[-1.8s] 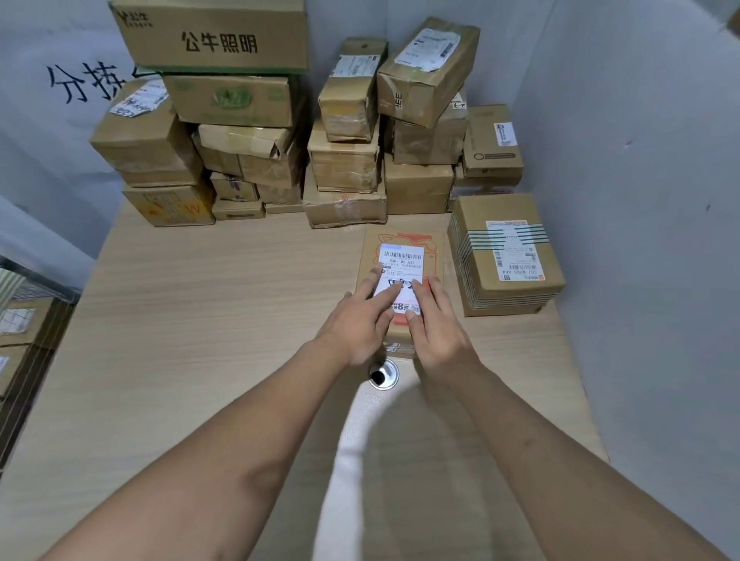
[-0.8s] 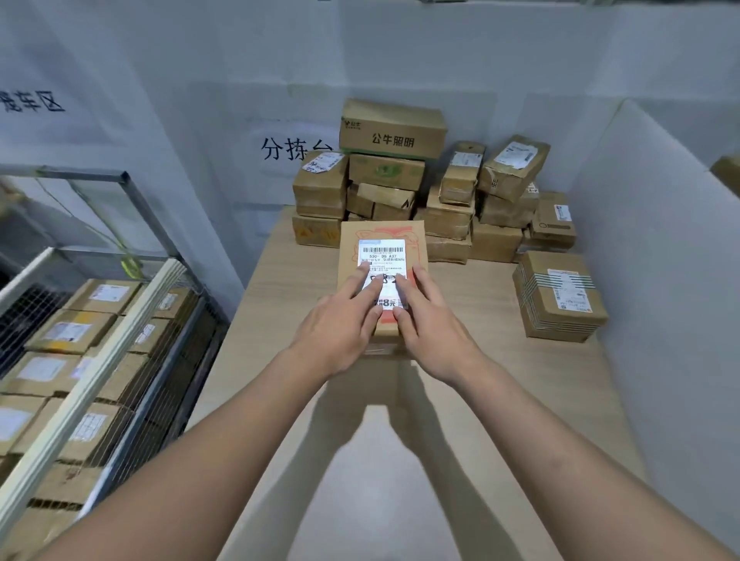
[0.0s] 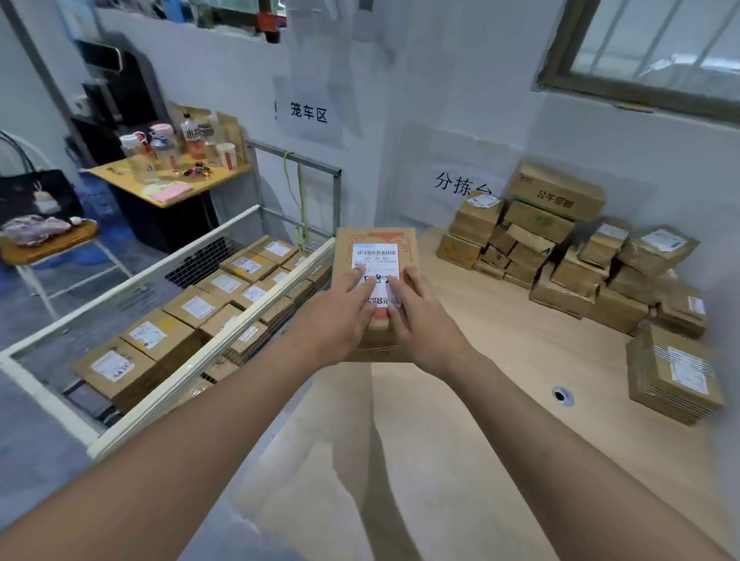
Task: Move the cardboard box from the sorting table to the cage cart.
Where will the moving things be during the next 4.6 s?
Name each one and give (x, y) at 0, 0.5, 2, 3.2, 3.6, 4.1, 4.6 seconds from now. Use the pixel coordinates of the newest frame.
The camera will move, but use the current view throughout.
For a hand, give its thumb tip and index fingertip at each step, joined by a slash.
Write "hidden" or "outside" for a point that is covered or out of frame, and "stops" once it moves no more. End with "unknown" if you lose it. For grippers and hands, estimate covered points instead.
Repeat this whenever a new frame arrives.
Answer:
cardboard box with red print and white label: (376, 286) (195, 294) (170, 336) (199, 363) (198, 358) (202, 362) (193, 354)
left hand: (373, 301)/(373, 276) (204, 312)/(207, 287) (163, 324)/(165, 328) (202, 371)/(197, 355) (200, 372)/(196, 353) (200, 375)/(195, 352) (182, 358)/(182, 351)
right hand: (390, 306)/(387, 284) (222, 311)/(220, 291) (171, 324)/(174, 327) (212, 352)/(194, 349) (207, 349)/(190, 338) (207, 356)/(198, 341) (192, 345)/(196, 339)

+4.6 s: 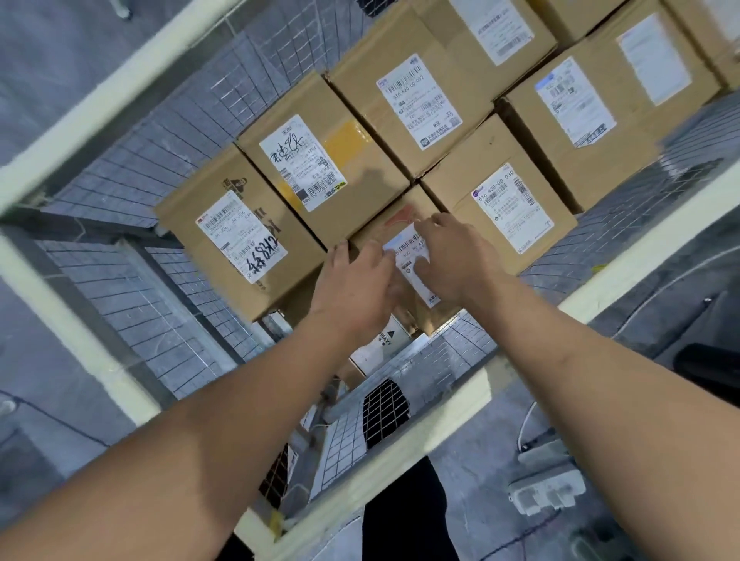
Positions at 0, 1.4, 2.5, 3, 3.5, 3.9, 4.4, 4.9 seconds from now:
cardboard box with red print and white label: (407, 258) (422, 239) stops

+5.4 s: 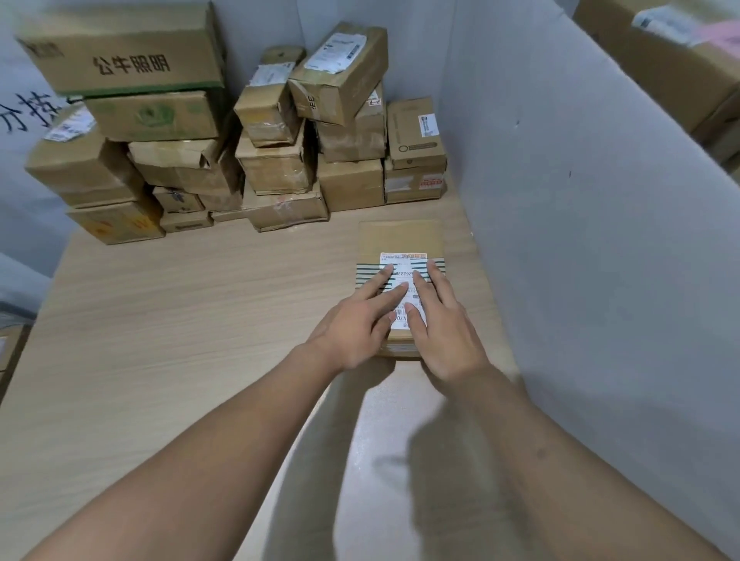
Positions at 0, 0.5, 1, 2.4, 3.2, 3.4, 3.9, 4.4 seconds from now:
cardboard box with green striped tape: (401, 286) (305, 330) outside hidden outside outside outside outside
left hand: (391, 311)/(403, 283) (251, 440)/(277, 371) unknown
right hand: (412, 302)/(415, 271) (286, 422)/(298, 351) unknown

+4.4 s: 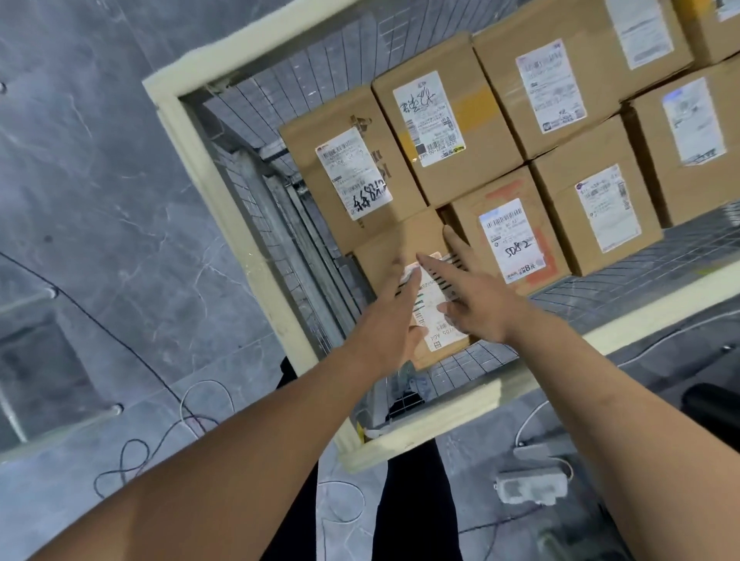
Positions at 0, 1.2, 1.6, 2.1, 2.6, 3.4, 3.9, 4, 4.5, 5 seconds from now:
cardboard box with green striped tape: (419, 286) (418, 280) (416, 279) (431, 286) (423, 301) (423, 301) (423, 301) (423, 301) hidden hidden
left hand: (422, 328)/(412, 266) (420, 317)/(411, 247) (419, 317)/(408, 249) (429, 297)/(426, 248) (480, 386)/(491, 274) unknown
right hand: (454, 310)/(423, 258) (441, 306)/(426, 256) (443, 301)/(426, 257) (447, 291)/(450, 266) (503, 392)/(558, 310) unknown

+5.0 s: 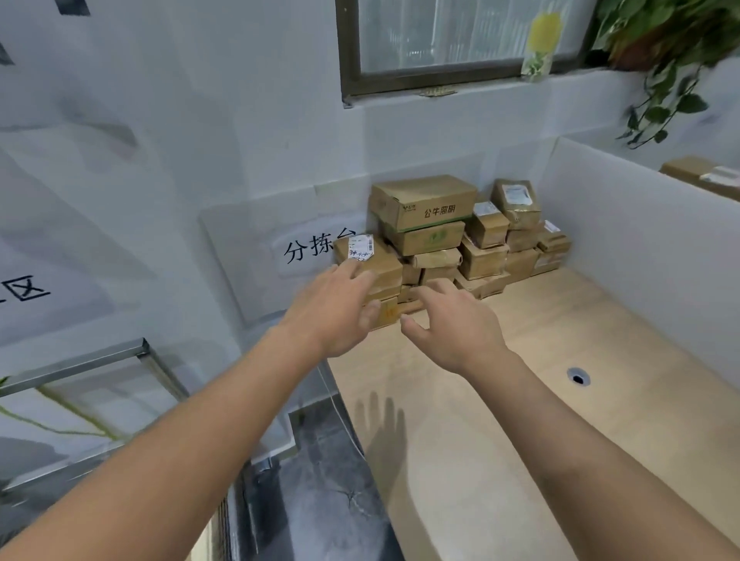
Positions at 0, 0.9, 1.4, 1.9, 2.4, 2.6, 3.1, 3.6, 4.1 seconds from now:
long cardboard box printed 公牛照明: (423, 201) (420, 196) (427, 204) (429, 194) (398, 214) (378, 226) (292, 298) (120, 454) outside
left hand: (377, 301)/(373, 281) (400, 191)/(396, 194) (402, 195)/(409, 190) (405, 194)/(414, 189) (375, 229)/(382, 212) (354, 250)/(361, 230) (260, 345)/(268, 304) outside/(78, 488) outside
right hand: (402, 315)/(415, 301) (432, 189)/(443, 196) (425, 199)/(447, 192) (417, 198)/(432, 190) (390, 231)/(403, 211) (372, 251)/(381, 225) (284, 343)/(295, 301) (99, 541)/(120, 464) outside

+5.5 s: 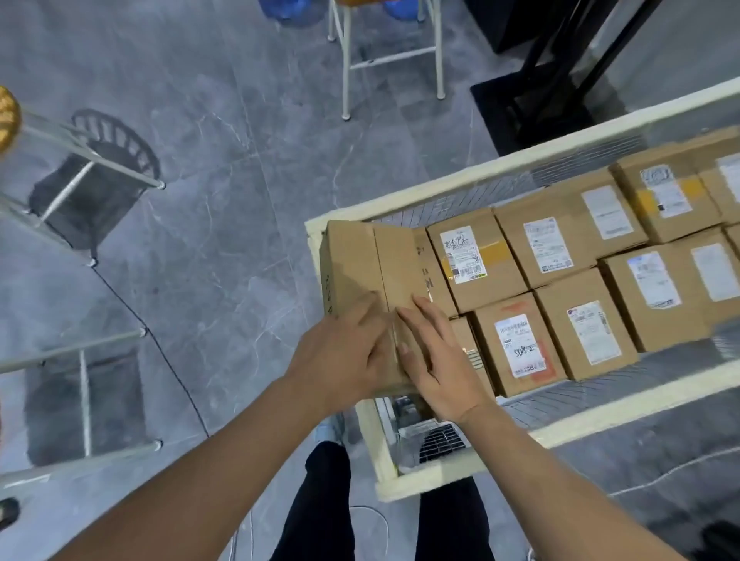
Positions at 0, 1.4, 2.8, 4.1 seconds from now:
left hand: (389, 342)/(389, 324) (396, 271)/(380, 239) (379, 337)/(387, 290) (387, 338)/(388, 296)
right hand: (402, 341)/(398, 307) (385, 334)/(397, 305) (383, 340)/(402, 324) (386, 345)/(405, 330)

